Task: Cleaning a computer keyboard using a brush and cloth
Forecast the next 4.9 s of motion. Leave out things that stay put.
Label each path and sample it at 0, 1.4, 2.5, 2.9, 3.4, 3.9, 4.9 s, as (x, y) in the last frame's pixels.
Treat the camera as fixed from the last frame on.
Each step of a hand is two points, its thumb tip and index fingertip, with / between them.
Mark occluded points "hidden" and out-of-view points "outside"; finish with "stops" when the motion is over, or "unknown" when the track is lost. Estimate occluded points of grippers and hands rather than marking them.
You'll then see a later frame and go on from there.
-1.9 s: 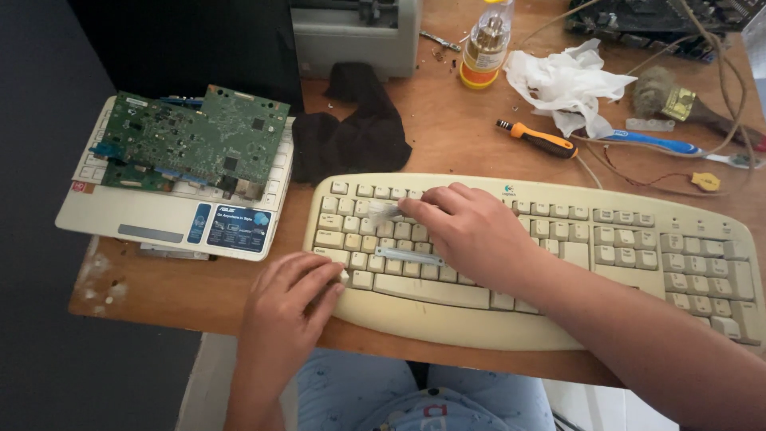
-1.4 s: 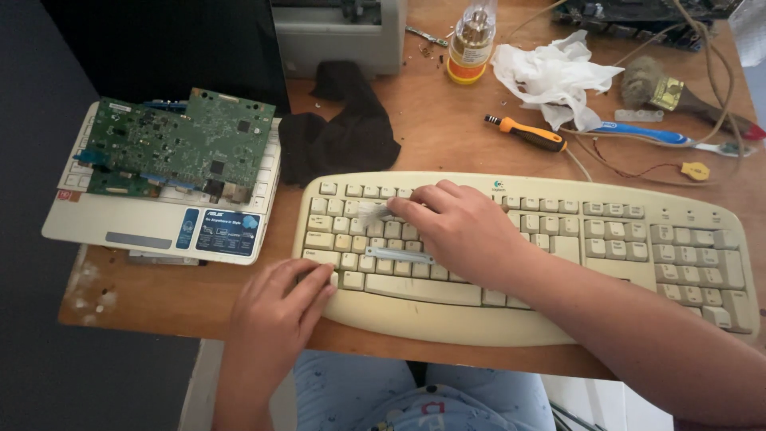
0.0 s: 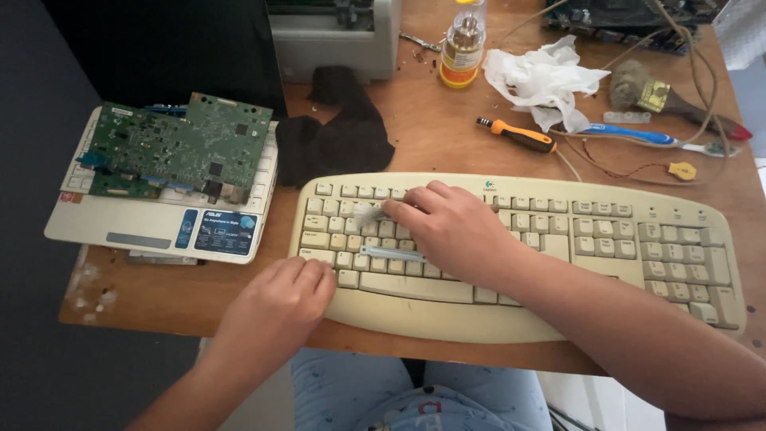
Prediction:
small wooden-handled brush: (372, 214) (371, 212) (375, 209) (424, 219) stops
clear plastic cover with yellow top: (468, 23) (468, 23) (468, 23) (468, 23) (471, 18) (459, 30) outside
left hand: (312, 282)/(324, 272) (351, 319)/(329, 261) (352, 315)/(326, 259) (352, 316)/(325, 259) (462, 131)/(425, 37) (475, 88)/(443, 20) (463, 105)/(450, 25)
right hand: (420, 221)/(387, 208) (402, 219)/(385, 212) (400, 225)/(389, 208) (428, 165)/(432, 126) (454, 27)/outside (452, 30)/(463, 3) outside

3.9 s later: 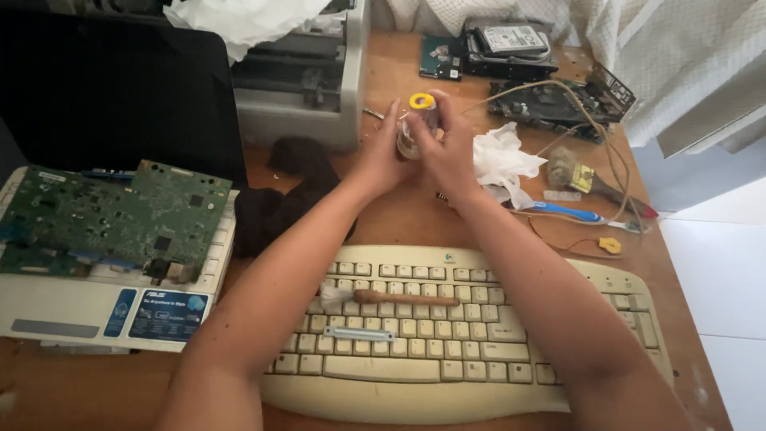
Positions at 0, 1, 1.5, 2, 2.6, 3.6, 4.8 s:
orange and black screwdriver handle: (471, 219) (471, 219) (471, 219) (464, 212) (436, 134) (420, 129) (420, 129)
clear plastic cover with yellow top: (419, 117) (490, 74) (433, 119) (433, 119) (433, 119) (433, 119) (411, 120)
yellow screwdriver bit holder: (409, 146) (414, 149) (419, 149) (421, 158) (416, 156) stops
left hand: (432, 163)/(403, 101) (422, 179)/(409, 108) (425, 182)/(419, 117) (418, 181)/(427, 109) (412, 180)/(417, 101) (418, 176)/(407, 103) (422, 173)/(405, 103)
right hand: (412, 116)/(422, 95) (490, 38)/(512, 34) (486, 150)/(481, 141) (474, 231)/(471, 208) (453, 139)/(441, 135) (444, 115)/(463, 88) (413, 149)/(419, 88)

